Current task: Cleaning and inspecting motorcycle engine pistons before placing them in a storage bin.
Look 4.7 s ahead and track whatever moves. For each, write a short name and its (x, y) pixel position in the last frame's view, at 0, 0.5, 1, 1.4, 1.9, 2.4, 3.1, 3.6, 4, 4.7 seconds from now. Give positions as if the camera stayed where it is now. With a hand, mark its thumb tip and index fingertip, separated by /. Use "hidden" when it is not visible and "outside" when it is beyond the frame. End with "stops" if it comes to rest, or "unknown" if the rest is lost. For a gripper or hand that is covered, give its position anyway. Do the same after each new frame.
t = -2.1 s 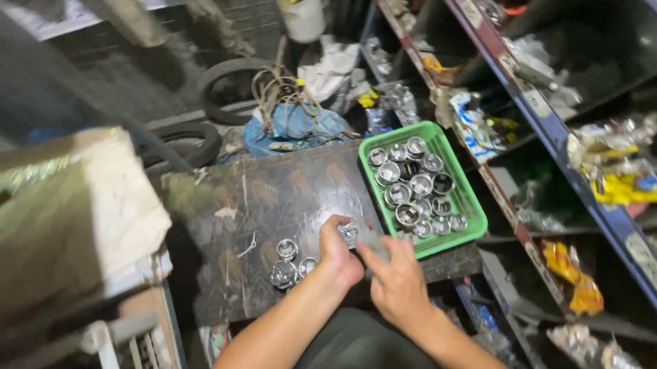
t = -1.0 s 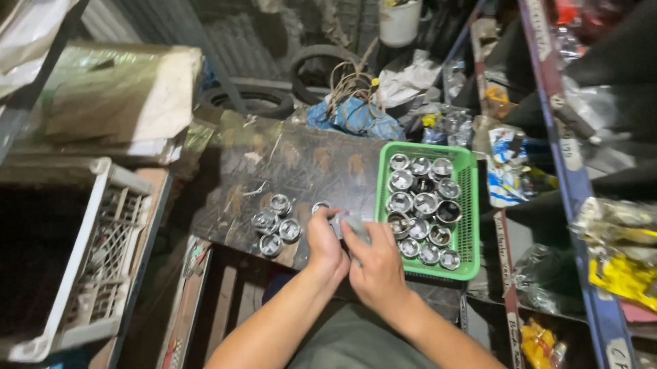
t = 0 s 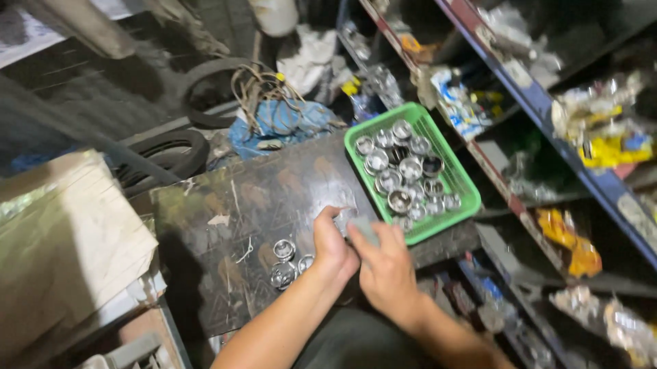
small silver piston: (346, 221) (363, 233) (430, 209) (427, 224) (409, 230) (405, 228) stops
grooved silver piston: (307, 264) (307, 264) (307, 264) (307, 264) (307, 264) (307, 264) (292, 260) (344, 242) (365, 236) (361, 244)
gray abrasive cloth: (364, 231) (387, 219) (453, 225) hidden hidden hidden hidden (353, 240) (376, 249) (382, 251)
left hand: (337, 210)/(348, 209) (358, 216)/(366, 212) (434, 208)/(430, 200) (416, 219)/(413, 217) (408, 231)/(399, 225) (406, 239)/(401, 240) (318, 246)/(315, 241) (359, 261)/(347, 231) (362, 211)/(369, 217) (357, 241)/(360, 232)
right hand: (365, 255)/(348, 226) (386, 237)/(371, 214) (453, 210)/(447, 214) (437, 222)/(435, 224) (403, 224)/(412, 219) (410, 236)/(406, 233) (370, 246)/(369, 246) (355, 252)/(352, 232) (378, 239)/(377, 220) (395, 264)/(384, 252)

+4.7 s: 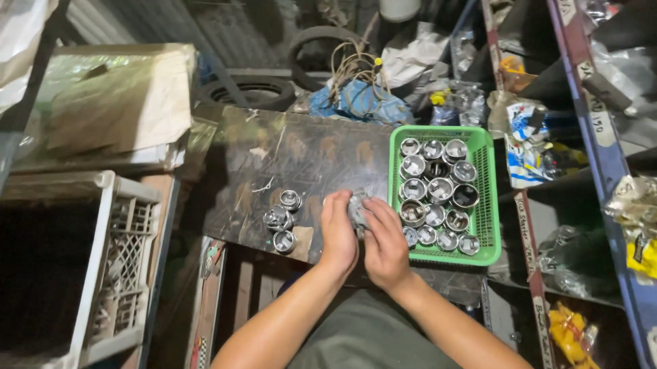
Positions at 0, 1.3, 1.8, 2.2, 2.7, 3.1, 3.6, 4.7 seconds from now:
grooved silver piston: (355, 212) (351, 176) (347, 188) (350, 193) (347, 214) (348, 208) (338, 181) (353, 182)
gray abrasive cloth: (359, 209) (353, 175) (390, 183) (386, 186) (353, 232) (359, 225) (351, 195) (362, 210)
left hand: (347, 197)/(356, 193) (350, 170)/(366, 167) (354, 164)/(364, 169) (346, 170)/(349, 178) (326, 198)/(345, 201) (333, 194)/(347, 189) (325, 165)/(342, 171) (353, 153)/(365, 174)
right hand: (365, 227)/(360, 211) (343, 200)/(345, 177) (383, 192)/(371, 170) (387, 191)/(367, 174) (350, 247)/(333, 230) (364, 238)/(356, 218) (348, 208)/(338, 187) (364, 201)/(368, 187)

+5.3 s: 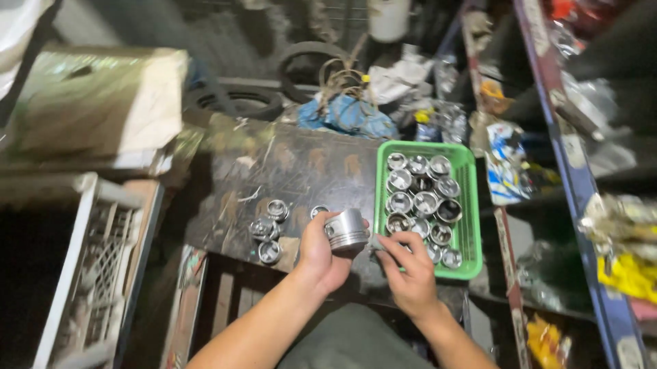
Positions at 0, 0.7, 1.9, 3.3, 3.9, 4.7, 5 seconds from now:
grooved silver piston: (346, 231) (334, 213) (334, 194) (318, 217) (316, 191) (363, 209) (355, 224)
gray abrasive cloth: (377, 244) (335, 217) (335, 206) (325, 230) (313, 199) (366, 204) (374, 243)
left hand: (332, 214)/(351, 213) (317, 187)/(336, 197) (326, 170)/(339, 177) (299, 196)/(323, 194) (309, 167)/(321, 175) (345, 180)/(366, 194) (342, 206)/(350, 207)
right hand: (380, 256)/(378, 238) (341, 227)/(331, 205) (342, 212)/(339, 188) (325, 241)/(312, 222) (316, 196)/(322, 185) (361, 227)/(353, 211) (374, 239)/(376, 226)

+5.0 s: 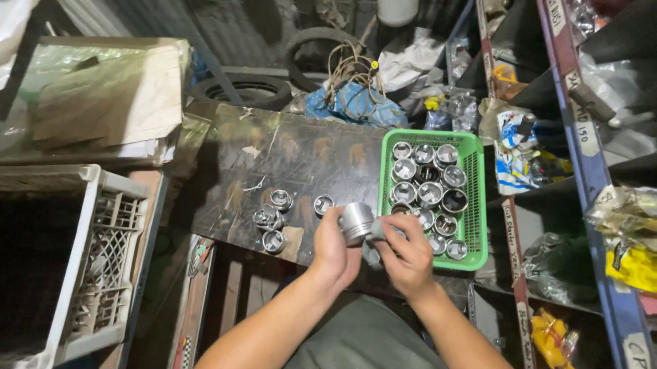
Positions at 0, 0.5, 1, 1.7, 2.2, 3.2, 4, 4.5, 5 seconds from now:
grooved silver piston: (356, 221) (340, 227) (320, 176) (333, 175) (353, 196) (361, 216) (324, 177) (342, 205) (376, 235)
gray abrasive cloth: (374, 242) (357, 237) (311, 188) (324, 186) (350, 204) (373, 219) (313, 182) (339, 211) (386, 238)
left hand: (345, 203)/(353, 204) (322, 214)/(336, 206) (306, 159)/(319, 163) (326, 158)/(336, 162) (340, 184)/(350, 184) (345, 202)/(352, 199) (314, 162)/(324, 164) (334, 183)/(342, 184) (364, 214)/(372, 215)
right hand: (374, 237)/(377, 225) (357, 251)/(353, 232) (321, 198)/(310, 172) (335, 177)/(339, 159) (346, 222)/(345, 200) (375, 202)/(373, 190) (312, 190)/(311, 175) (350, 201)/(353, 190) (390, 224)/(391, 212)

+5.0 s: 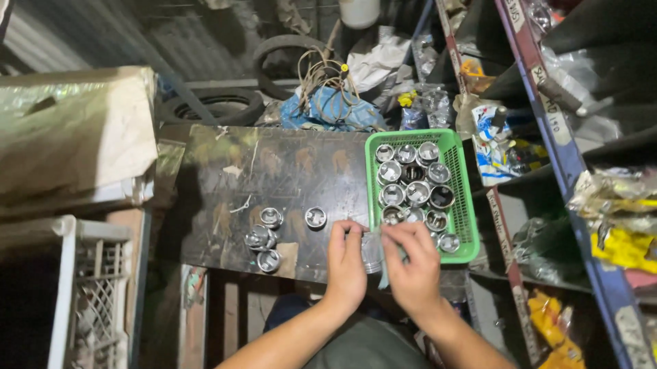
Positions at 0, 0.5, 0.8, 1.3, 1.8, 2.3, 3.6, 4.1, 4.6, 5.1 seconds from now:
grooved silver piston: (371, 252) (383, 262) (385, 255) (382, 246) (367, 231) (362, 229) (362, 260) (309, 229) (331, 225) (329, 241)
gray abrasive cloth: (382, 256) (398, 264) (399, 260) (387, 249) (371, 233) (363, 232) (378, 264) (307, 235) (327, 229) (350, 265)
left hand: (355, 232)/(363, 232) (364, 243)/(372, 243) (379, 238)/(380, 232) (377, 222)/(384, 224) (357, 207)/(366, 211) (347, 206)/(358, 210) (350, 246)/(355, 240) (301, 207)/(312, 209) (331, 204)/(336, 200) (300, 218)/(328, 225)
right hand: (384, 242)/(382, 229) (394, 253)/(392, 241) (401, 253)/(399, 242) (387, 255)/(385, 237) (370, 243)/(369, 228) (364, 245)/(357, 232) (371, 256)/(366, 244) (308, 240)/(307, 224) (318, 245)/(318, 229) (340, 268)/(335, 252)

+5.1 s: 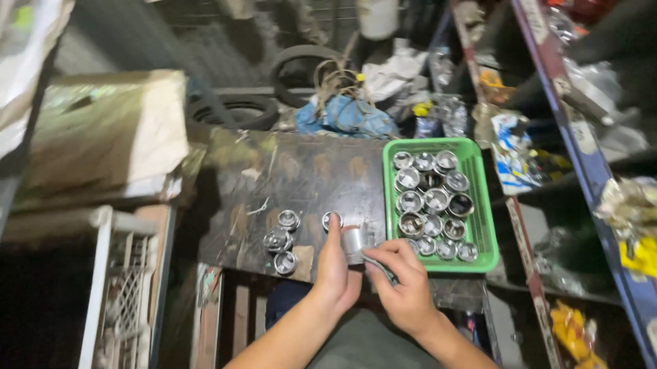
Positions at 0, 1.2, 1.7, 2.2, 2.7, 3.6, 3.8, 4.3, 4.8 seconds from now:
grooved silver piston: (355, 244) (340, 199) (360, 210) (364, 248) (364, 245) (357, 224) stops
gray abrasive cloth: (379, 266) (353, 211) (381, 227) (378, 234) (370, 249) (364, 222) (362, 217) (363, 222) (368, 225)
left hand: (328, 221)/(354, 229) (324, 173)/(347, 185) (347, 185)/(368, 196) (356, 228)/(363, 226) (351, 223)/(356, 221) (366, 206)/(370, 208) (369, 206)/(376, 209) (366, 203)/(374, 209) (359, 208)/(364, 207)
right hand: (369, 269)/(364, 253) (354, 221)/(347, 199) (383, 227)/(386, 209) (373, 238)/(370, 221) (379, 266)/(368, 244) (359, 233)/(369, 213) (353, 240)/(356, 214) (358, 241)/(360, 218) (372, 240)/(366, 217)

